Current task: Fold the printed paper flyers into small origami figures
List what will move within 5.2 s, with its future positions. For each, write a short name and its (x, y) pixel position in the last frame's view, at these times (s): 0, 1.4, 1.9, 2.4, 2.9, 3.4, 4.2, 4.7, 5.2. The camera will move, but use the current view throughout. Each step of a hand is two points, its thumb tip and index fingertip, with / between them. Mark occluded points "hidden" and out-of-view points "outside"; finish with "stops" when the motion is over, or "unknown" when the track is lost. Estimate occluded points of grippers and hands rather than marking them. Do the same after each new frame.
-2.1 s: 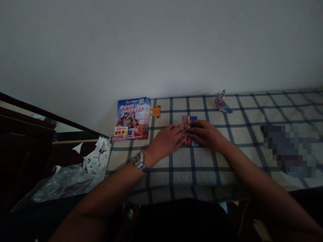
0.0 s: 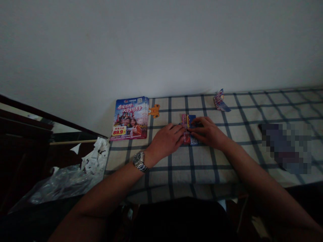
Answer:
right hand: (193, 134)/(188, 131) (190, 128)/(191, 128) (191, 127)/(191, 128) (190, 121)/(191, 123) (190, 115)/(191, 116) (191, 115)/(191, 117) (192, 127)/(192, 129) stops

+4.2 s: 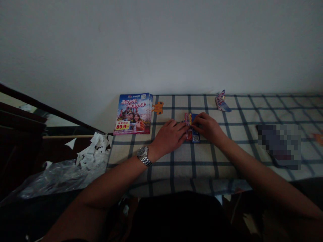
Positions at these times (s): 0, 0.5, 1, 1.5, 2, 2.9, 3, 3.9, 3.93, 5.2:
right hand: (193, 125)/(193, 127) (193, 125)/(194, 126) (192, 127)/(193, 127) (192, 133)/(193, 132) (192, 139)/(192, 135) (191, 141)/(192, 135) (192, 141)/(192, 135) (194, 137)/(189, 129) (194, 137)/(189, 129) (193, 131)/(188, 125)

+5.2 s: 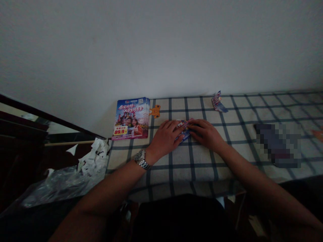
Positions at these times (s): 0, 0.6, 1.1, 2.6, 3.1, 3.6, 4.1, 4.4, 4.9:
left hand: (183, 136)/(187, 126) (183, 140)/(185, 127) (181, 135)/(185, 128) (175, 126)/(172, 120) (173, 126)/(172, 112) (184, 142)/(189, 135) stops
right hand: (192, 134)/(186, 127) (190, 136)/(187, 128) (193, 133)/(188, 130) (197, 127)/(197, 124) (197, 126)/(197, 122) (197, 127)/(196, 123) stops

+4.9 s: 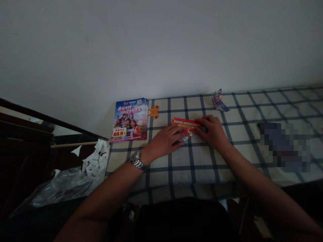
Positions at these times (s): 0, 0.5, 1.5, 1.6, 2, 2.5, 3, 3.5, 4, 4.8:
folded blue and red paper flyer: (186, 128) (185, 131) (184, 133) (185, 133) (184, 135) (184, 137) (184, 136) (183, 131) (184, 128) (186, 130)
left hand: (183, 143)/(189, 135) (180, 134)/(183, 127) (180, 135)/(182, 124) (180, 135)/(182, 124) (180, 136)/(181, 130) (182, 139)/(183, 133) (183, 143)/(184, 132) (175, 134)/(184, 129) (182, 138)/(186, 129) (182, 141)/(186, 130)
right hand: (196, 128)/(195, 120) (194, 131)/(192, 122) (193, 133)/(191, 126) (193, 133)/(191, 127) (190, 138)/(189, 128) (189, 142)/(186, 134) (189, 141)/(187, 134) (190, 140)/(186, 134) (190, 141)/(186, 134) (192, 136)/(186, 130)

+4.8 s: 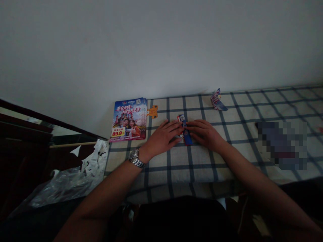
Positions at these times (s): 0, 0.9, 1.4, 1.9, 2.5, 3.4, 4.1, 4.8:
right hand: (191, 135)/(185, 129) (191, 135)/(185, 130) (191, 135)/(185, 130) (189, 135)/(184, 122) (188, 135)/(183, 122) (188, 136)/(183, 123) stops

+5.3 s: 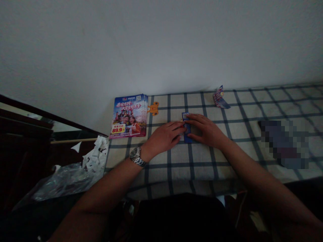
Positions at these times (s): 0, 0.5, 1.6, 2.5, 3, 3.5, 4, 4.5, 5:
right hand: (189, 135)/(185, 122) (190, 135)/(184, 122) (189, 135)/(185, 123) (194, 124)/(191, 122) (191, 123)/(191, 123) (191, 123)/(190, 123) (191, 121)/(191, 122) (190, 113)/(189, 114) (189, 111)/(189, 112)

